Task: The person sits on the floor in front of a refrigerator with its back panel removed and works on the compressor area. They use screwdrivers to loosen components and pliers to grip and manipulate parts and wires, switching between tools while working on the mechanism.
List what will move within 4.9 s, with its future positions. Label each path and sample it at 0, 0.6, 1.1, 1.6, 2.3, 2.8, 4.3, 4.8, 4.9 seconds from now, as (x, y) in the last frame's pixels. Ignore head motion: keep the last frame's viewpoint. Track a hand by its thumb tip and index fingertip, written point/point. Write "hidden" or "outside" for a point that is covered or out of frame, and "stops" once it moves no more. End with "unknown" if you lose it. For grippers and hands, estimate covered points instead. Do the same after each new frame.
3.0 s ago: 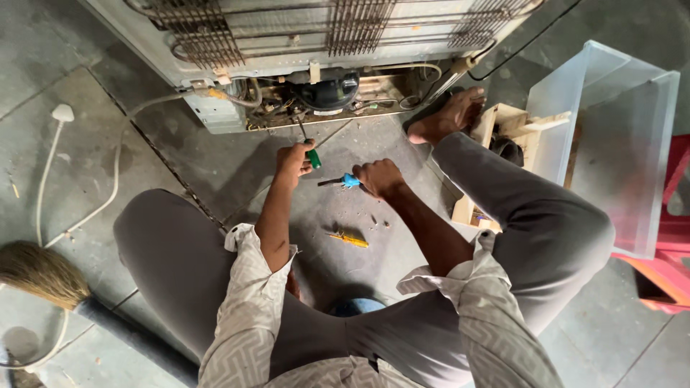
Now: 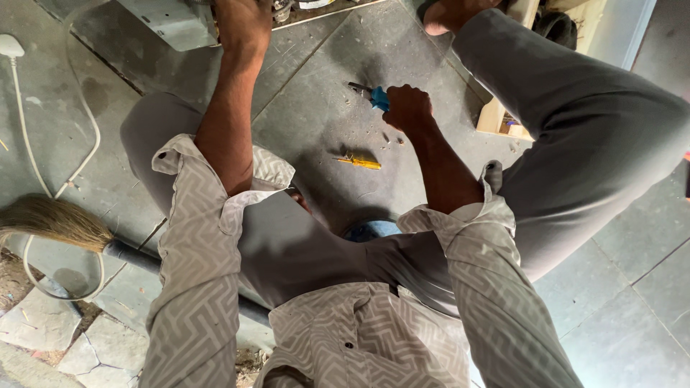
blue-handled pliers: (378, 98) (377, 101) (360, 59) (315, 58) (311, 32) (333, 27) (333, 42) stops
right hand: (391, 116)/(396, 105) (389, 118)/(393, 107) (355, 93)/(364, 77) (313, 80)/(333, 57) (305, 61)/(328, 39) (323, 62)/(346, 50) (323, 69)/(344, 56) stops

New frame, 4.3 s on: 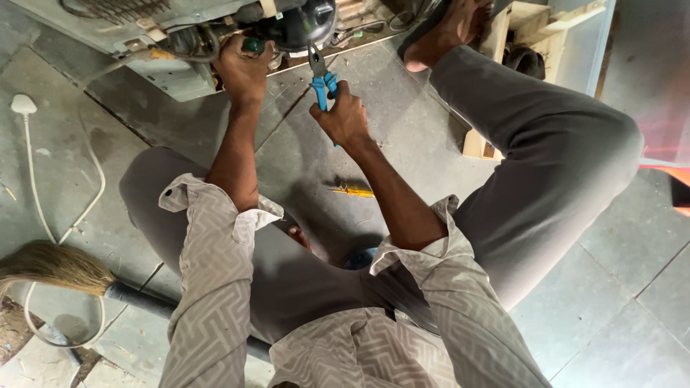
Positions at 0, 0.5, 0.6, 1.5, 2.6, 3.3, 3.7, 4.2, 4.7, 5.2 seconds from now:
blue-handled pliers: (322, 83) (323, 84) (323, 86) (327, 112) (315, 77) (318, 85) (299, 84) (313, 76) (320, 80) (306, 81)
right hand: (314, 107)/(334, 94) (315, 110)/(335, 97) (315, 110)/(334, 98) (318, 134)/(337, 120) (302, 106)/(324, 93) (309, 114)/(329, 100) (294, 114)/(315, 91) (300, 106)/(325, 87) (310, 109)/(330, 96) (299, 112)/(319, 93)

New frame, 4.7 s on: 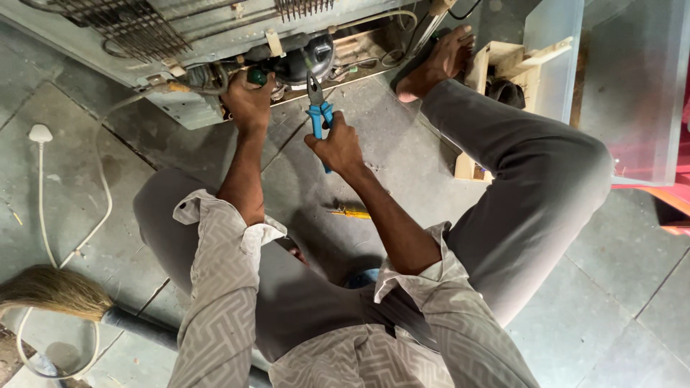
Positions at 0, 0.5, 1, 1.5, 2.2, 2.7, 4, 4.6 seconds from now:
green-handled screwdriver: (257, 75) (264, 79) (264, 81) (254, 81) (258, 83) (268, 81) (356, 173) (356, 173)
blue-handled pliers: (319, 111) (306, 111) (312, 106) (318, 111) (317, 113) (293, 140) (389, 153) (394, 163)
left hand: (272, 74)/(258, 70) (277, 75)/(263, 68) (282, 71)/(268, 70) (269, 73)/(257, 72) (275, 77)/(262, 79) (287, 77)/(273, 77) (336, 121)/(313, 97) (320, 84)/(310, 48)
right hand: (309, 137)/(329, 125) (299, 139)/(318, 122) (298, 131)/(321, 108) (312, 137)/(331, 123) (311, 141)/(330, 126) (286, 145)/(306, 122) (379, 155)/(403, 142) (330, 224)/(330, 205)

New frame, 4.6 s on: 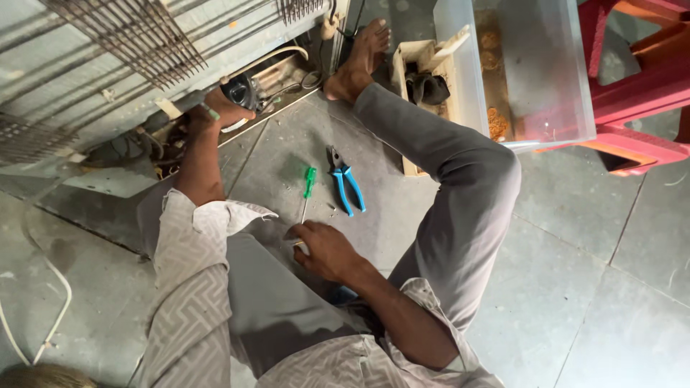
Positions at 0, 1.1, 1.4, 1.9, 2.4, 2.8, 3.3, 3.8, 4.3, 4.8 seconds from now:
left hand: (258, 115)/(240, 82) (265, 118)/(241, 104) (263, 119)/(223, 71) (271, 230)/(263, 199) (269, 263)/(259, 237) (309, 248)/(296, 230) (308, 246)/(295, 239) (287, 246)/(285, 234) (280, 188)/(281, 166) (289, 202)/(288, 172)
right hand: (297, 251)/(293, 231) (295, 250)/(292, 238) (280, 252)/(276, 241) (276, 260)/(270, 242) (323, 204)/(323, 191) (336, 194)/(337, 185) (325, 205)/(327, 196) (306, 207)/(307, 197) (280, 181)/(272, 178) (300, 160)/(296, 152)

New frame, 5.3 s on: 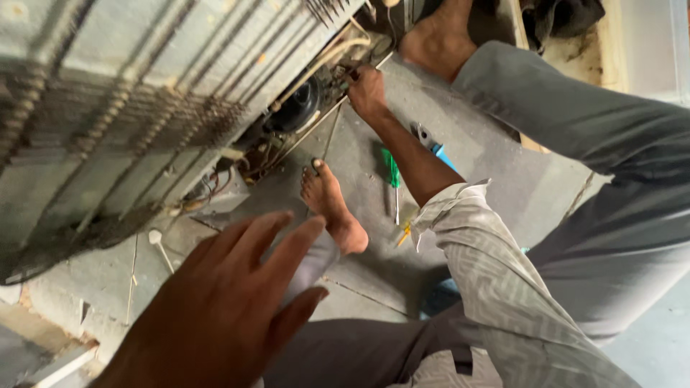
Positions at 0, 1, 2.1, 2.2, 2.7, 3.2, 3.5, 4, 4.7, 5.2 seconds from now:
green-handled screwdriver: (395, 184) (395, 184) (395, 184) (395, 184) (395, 184) (395, 184) (395, 184) (395, 184) (333, 88) (293, 64)
blue-handled pliers: (437, 152) (437, 152) (437, 152) (437, 152) (437, 152) (437, 152) (437, 152) (424, 149) stops
left hand: (321, 296)/(315, 221) (316, 340)/(310, 264) (300, 322)/(296, 252) (293, 324)/(286, 254) (291, 323)/(284, 251) (309, 278)/(300, 224) (354, 199)/(347, 173) (385, 145)/(370, 133) (337, 75)/(321, 65) (290, 60)/(280, 44)
right hand: (342, 71)/(337, 59) (329, 78)/(326, 67) (315, 73)/(322, 77) (319, 69)/(324, 76) (320, 74)/(326, 74) (396, 128)/(383, 101) (416, 133)/(432, 112) (406, 159)/(429, 130) (401, 161)/(423, 129) (399, 167)/(420, 132)

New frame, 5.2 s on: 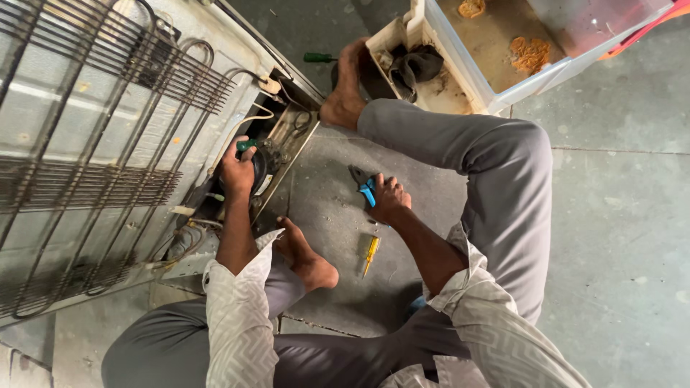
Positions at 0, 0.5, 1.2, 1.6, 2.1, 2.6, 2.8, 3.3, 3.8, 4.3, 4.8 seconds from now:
green-handled screwdriver: (246, 147) (252, 146) (270, 143) (281, 145) stops
blue-handled pliers: (368, 188) (368, 189) (361, 184) (324, 158) (314, 173) (310, 170) (309, 168) (307, 169) (327, 179) (332, 177) (333, 176)
left hand: (255, 146)/(246, 137) (261, 146)/(252, 137) (284, 144)/(273, 137) (296, 144)/(283, 140) (298, 150)/(290, 144) (296, 151)/(288, 145) (293, 150)/(287, 144) (292, 152)/(285, 146) (286, 154)/(285, 148) stops
right hand: (369, 210)/(379, 177) (367, 213)/(382, 177) (350, 204)/(376, 189) (311, 178)/(330, 164) (304, 197)/(323, 181) (303, 195)/(322, 177) (301, 195)/(321, 178) (305, 196)/(323, 180) (321, 204)/(338, 193) (326, 202)/(343, 191) (327, 201)/(344, 189)

